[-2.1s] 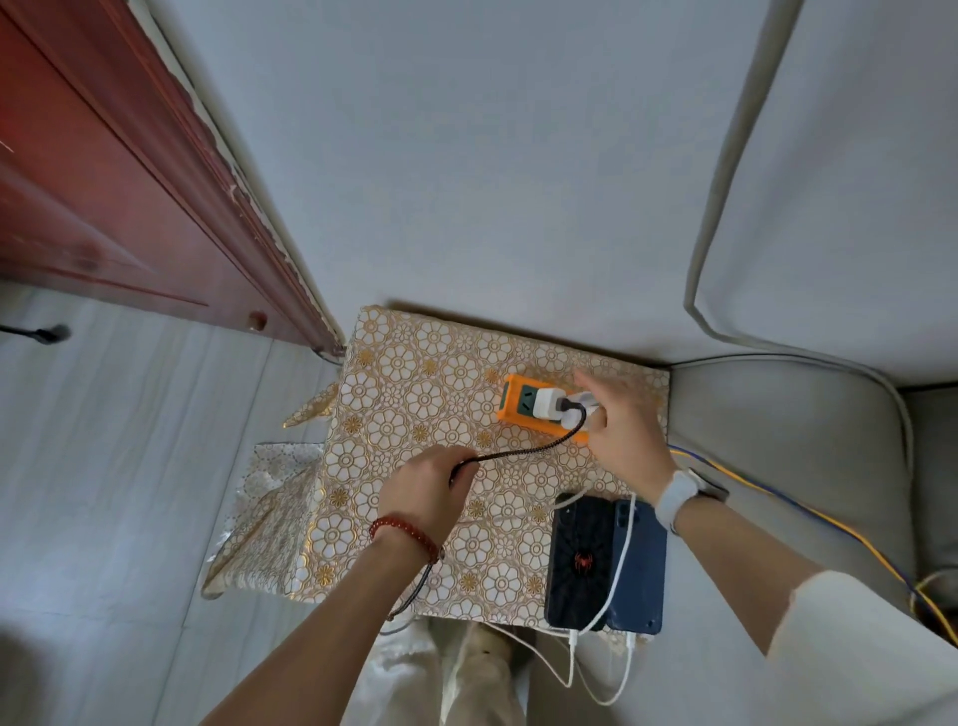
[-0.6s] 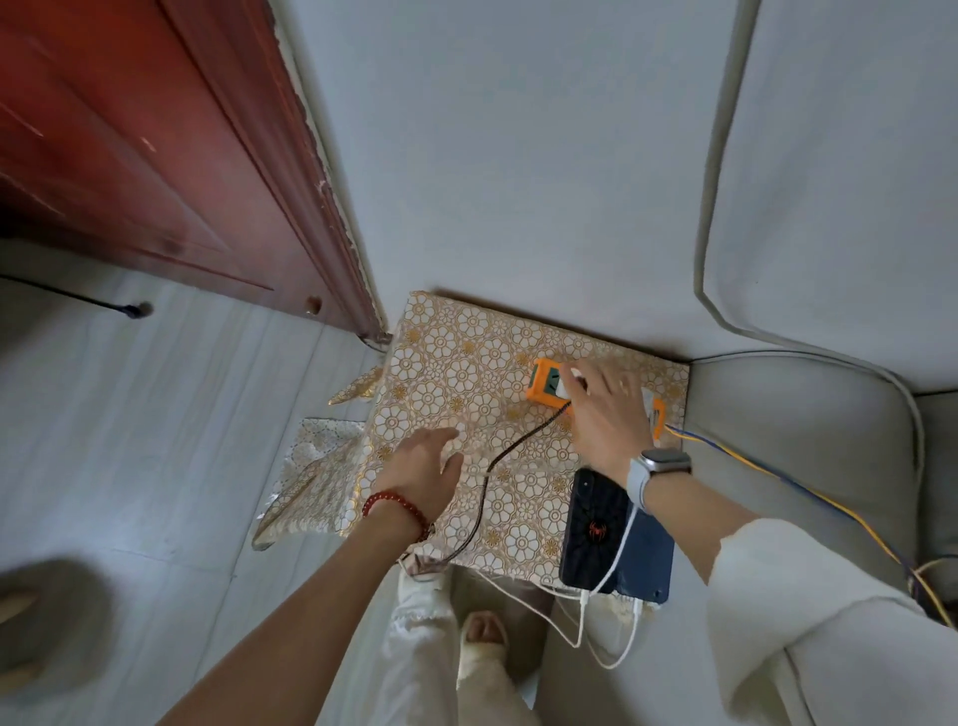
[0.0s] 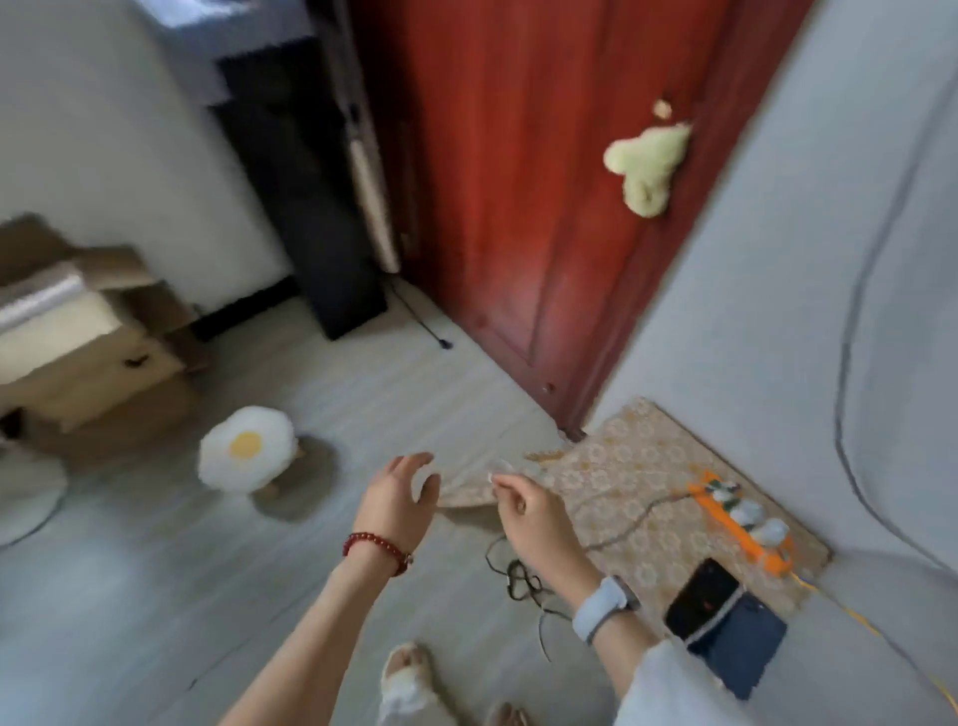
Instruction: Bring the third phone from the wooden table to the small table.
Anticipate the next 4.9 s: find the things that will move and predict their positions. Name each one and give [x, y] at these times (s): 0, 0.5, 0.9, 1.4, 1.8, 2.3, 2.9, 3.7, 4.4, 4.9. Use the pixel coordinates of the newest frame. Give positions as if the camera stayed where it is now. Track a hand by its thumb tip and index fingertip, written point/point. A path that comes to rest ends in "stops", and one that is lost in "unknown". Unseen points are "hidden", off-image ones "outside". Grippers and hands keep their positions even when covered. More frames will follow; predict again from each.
left hand: [434, 472]/[432, 453] outside unknown
right hand: [499, 490]/[488, 477] outside outside unknown

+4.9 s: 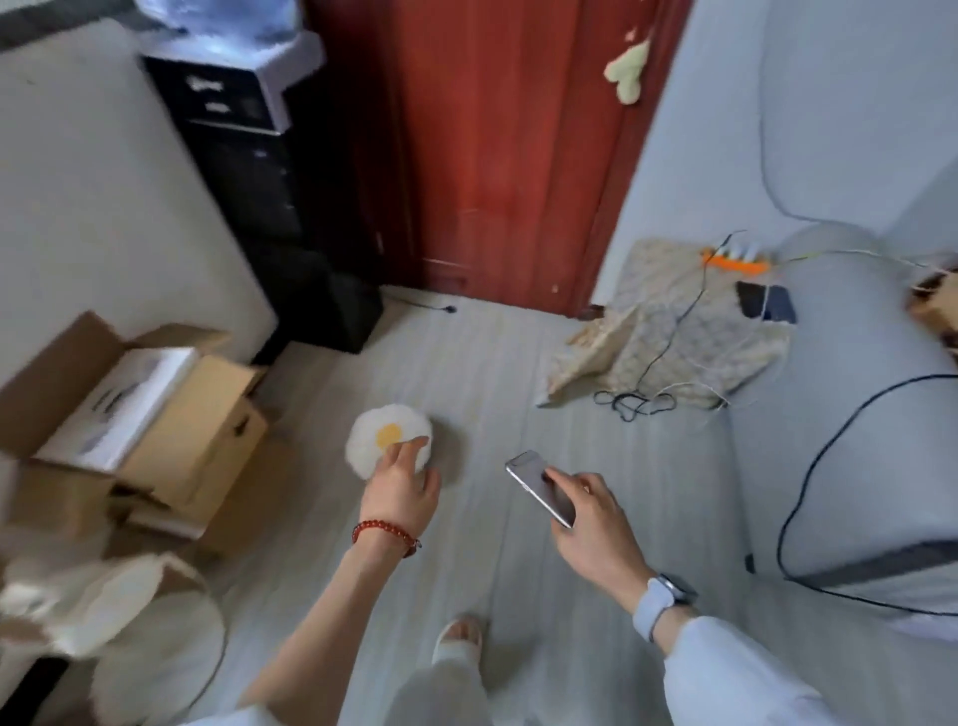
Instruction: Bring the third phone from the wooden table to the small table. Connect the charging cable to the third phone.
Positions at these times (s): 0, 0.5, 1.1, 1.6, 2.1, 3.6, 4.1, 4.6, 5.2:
silver iPhone: [540, 488] [669, 348] [700, 258] [650, 258] [670, 270] stops
black multi-head charging cable: [647, 371] [647, 371] [647, 371] [647, 371] [647, 371] [663, 394] [686, 366] [621, 353] [658, 347]
white charging cable: [681, 386] [681, 386] [681, 386] [681, 386] [681, 386] [766, 283] stops
left hand: [430, 465]/[423, 441] [606, 313]/[601, 306] [649, 249]/[642, 249] [628, 280]/[624, 280] [656, 295]/[650, 285] [719, 294]/[723, 300] [710, 251]/[707, 249] [707, 229]/[717, 225] [718, 269]/[706, 261]
right hand: [557, 521]/[543, 470] [663, 357]/[670, 343] [697, 260]/[702, 255] [643, 266]/[653, 252] [671, 274]/[675, 265] [763, 307]/[752, 311] [736, 253]/[732, 254] [725, 288]/[709, 286] [733, 225]/[731, 220]

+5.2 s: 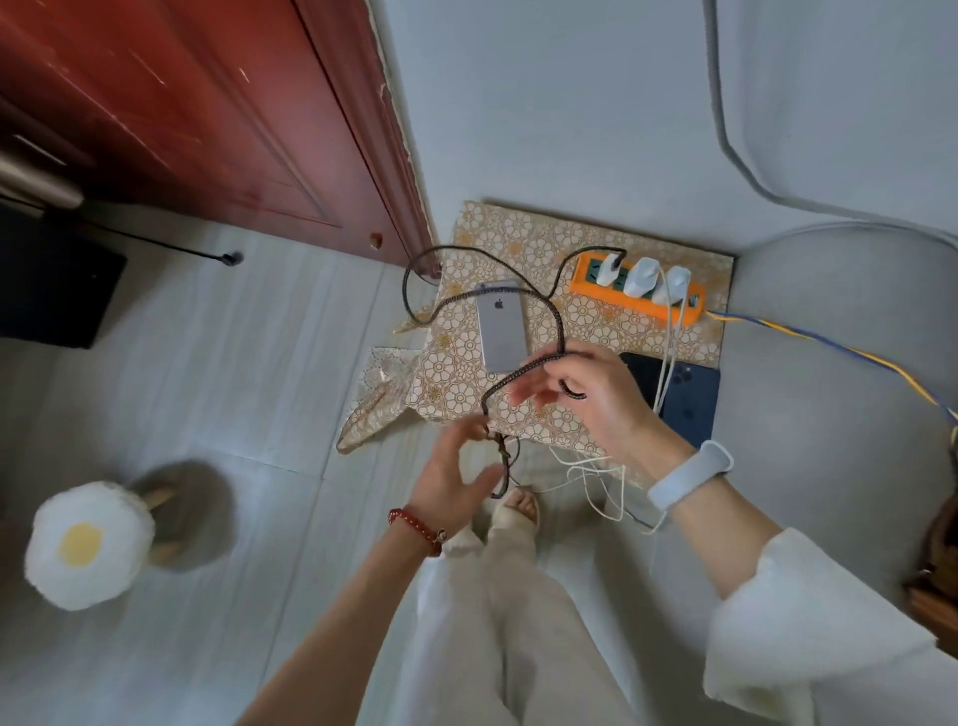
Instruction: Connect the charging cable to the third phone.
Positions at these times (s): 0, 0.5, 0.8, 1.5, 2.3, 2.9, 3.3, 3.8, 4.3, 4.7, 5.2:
black multi-head charging cable: [524, 370] [345, 397] [221, 461] [293, 420] [291, 433] [321, 441] [303, 439] [318, 429] [340, 416] [357, 398] [401, 370]
left hand: [497, 463]/[486, 416] [359, 379]/[378, 391] [242, 433]/[258, 430] [404, 470]/[413, 451] [411, 485]/[419, 441] [339, 472]/[341, 487] [396, 460]/[409, 467] [432, 418]/[452, 422] [439, 438]/[450, 450] [467, 463]/[459, 470] [499, 444]/[480, 404]
right hand: [540, 369]/[524, 375] [443, 475]/[425, 480] [464, 488]/[483, 504] [439, 463]/[424, 431] [456, 460]/[446, 466] [526, 432]/[523, 418] [463, 438]/[465, 427] [463, 396]/[451, 393] [481, 407]/[482, 397] [474, 410]/[481, 415] [532, 403]/[535, 401]

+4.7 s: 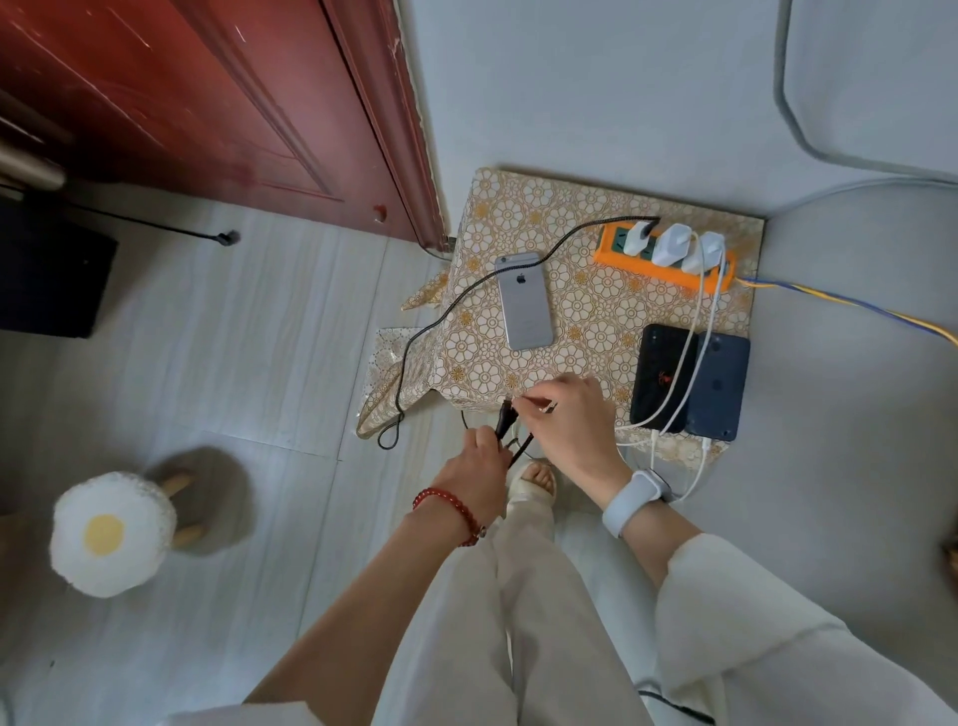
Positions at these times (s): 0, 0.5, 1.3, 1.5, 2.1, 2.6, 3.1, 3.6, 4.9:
silver iPhone: [524, 302] [524, 302] [522, 283] [525, 310] [527, 368] [525, 378] [534, 384] [529, 398] [576, 358]
black multi-head charging cable: [400, 389] [417, 369] [438, 332] [436, 334] [435, 339] [435, 343] [437, 345] [436, 343] [437, 336]
left hand: [503, 446]/[494, 454] [530, 424]/[507, 384] [553, 315]/[495, 286] [551, 345]/[492, 307] [550, 355]/[527, 368] [552, 360]/[519, 376] [562, 364]/[530, 381] [565, 394]/[523, 401] [600, 390]/[548, 350]
right hand: [510, 393]/[515, 397] [565, 382]/[567, 380] [587, 413]/[583, 412] [588, 412]/[586, 409] [574, 420]/[561, 415] [578, 428]/[565, 429] [590, 432]/[575, 433] [574, 453]/[564, 452] [591, 464]/[579, 450]

